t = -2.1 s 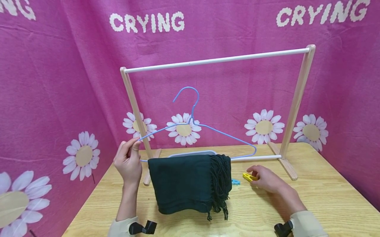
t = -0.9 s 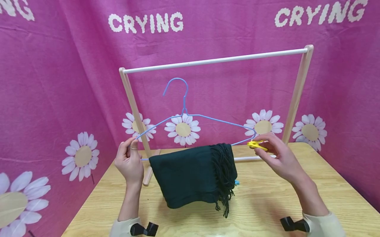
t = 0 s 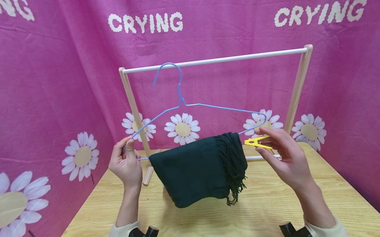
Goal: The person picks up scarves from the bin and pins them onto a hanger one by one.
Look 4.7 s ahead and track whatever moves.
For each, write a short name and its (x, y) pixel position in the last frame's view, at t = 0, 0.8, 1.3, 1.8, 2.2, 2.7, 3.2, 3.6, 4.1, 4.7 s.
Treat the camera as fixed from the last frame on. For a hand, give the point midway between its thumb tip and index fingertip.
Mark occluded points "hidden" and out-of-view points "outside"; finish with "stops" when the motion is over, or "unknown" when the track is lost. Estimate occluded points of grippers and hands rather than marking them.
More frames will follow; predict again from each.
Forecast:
blue wire hanger: (182, 105) (200, 116) (202, 117) (203, 119) (200, 118) (200, 118) (203, 120) (205, 120) (195, 116) (186, 113)
dark green fringed scarf: (199, 169) (203, 182) (202, 183) (202, 185) (200, 183) (202, 184) (202, 186) (205, 184) (197, 180) (190, 176)
yellow clothespin: (256, 142) (252, 143) (250, 149) (245, 152) (246, 149) (249, 149) (246, 153) (246, 154) (235, 146) (226, 140)
left hand: (139, 137) (149, 139) (149, 139) (150, 139) (147, 139) (147, 139) (149, 140) (152, 141) (145, 139) (138, 138)
right hand: (259, 140) (253, 141) (248, 147) (244, 150) (246, 149) (249, 147) (245, 148) (244, 150) (250, 143) (251, 147)

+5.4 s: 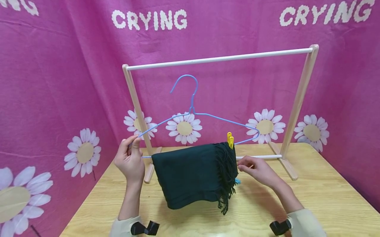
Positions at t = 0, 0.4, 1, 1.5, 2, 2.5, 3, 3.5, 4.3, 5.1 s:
blue wire hanger: (192, 112) (194, 114) (195, 114) (196, 115) (202, 116) (203, 115) (204, 115) (205, 111) (207, 112) (208, 111)
dark green fringed scarf: (195, 174) (196, 176) (196, 177) (198, 177) (202, 177) (204, 177) (205, 177) (208, 177) stops
yellow clothespin: (230, 140) (232, 143) (233, 143) (234, 144) (237, 144) (240, 144) (241, 149) (245, 134) (246, 139) (248, 139)
light blue clothespin: (237, 181) (238, 182) (239, 183) (241, 173) (252, 158) (252, 156) (225, 151) (206, 145) (184, 148) (172, 153)
left hand: (144, 136) (146, 136) (147, 136) (149, 136) (156, 137) (157, 137) (157, 138) (159, 137) stops
right hand: (238, 165) (232, 173) (231, 177) (242, 171) (249, 156) (248, 155) (227, 150) (208, 143) (187, 146) (176, 148)

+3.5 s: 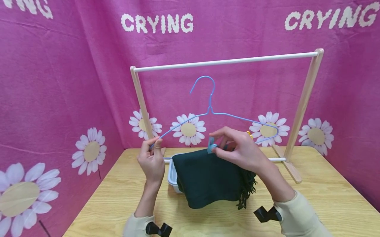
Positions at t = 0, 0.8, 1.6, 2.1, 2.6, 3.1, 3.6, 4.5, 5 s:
yellow clothespin: (249, 135) (251, 140) (253, 141) (253, 140) (255, 140) (252, 139) (248, 144) (252, 146) (253, 149)
light blue clothespin: (211, 145) (190, 148) (178, 152) (178, 154) (180, 156) (177, 154) (173, 154) stops
right hand: (214, 144) (193, 146) (182, 148) (181, 149) (182, 150) (196, 143) (225, 140) (266, 139) (264, 142)

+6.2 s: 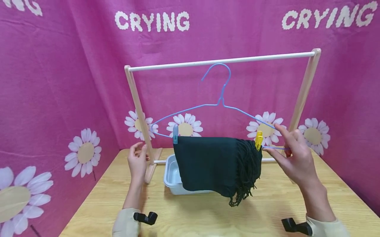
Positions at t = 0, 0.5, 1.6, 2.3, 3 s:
blue wire hanger: (221, 104) (215, 102) (228, 78) (237, 74) hidden
dark green fringed scarf: (217, 165) (220, 160) (229, 138) (235, 130) hidden
yellow clothespin: (259, 140) (254, 136) (263, 113) (266, 108) hidden
light blue clothespin: (176, 134) (179, 130) (192, 107) (204, 100) hidden
left hand: (151, 143) (154, 148) stops
right hand: (270, 139) (266, 133) (274, 111) (276, 106) unknown

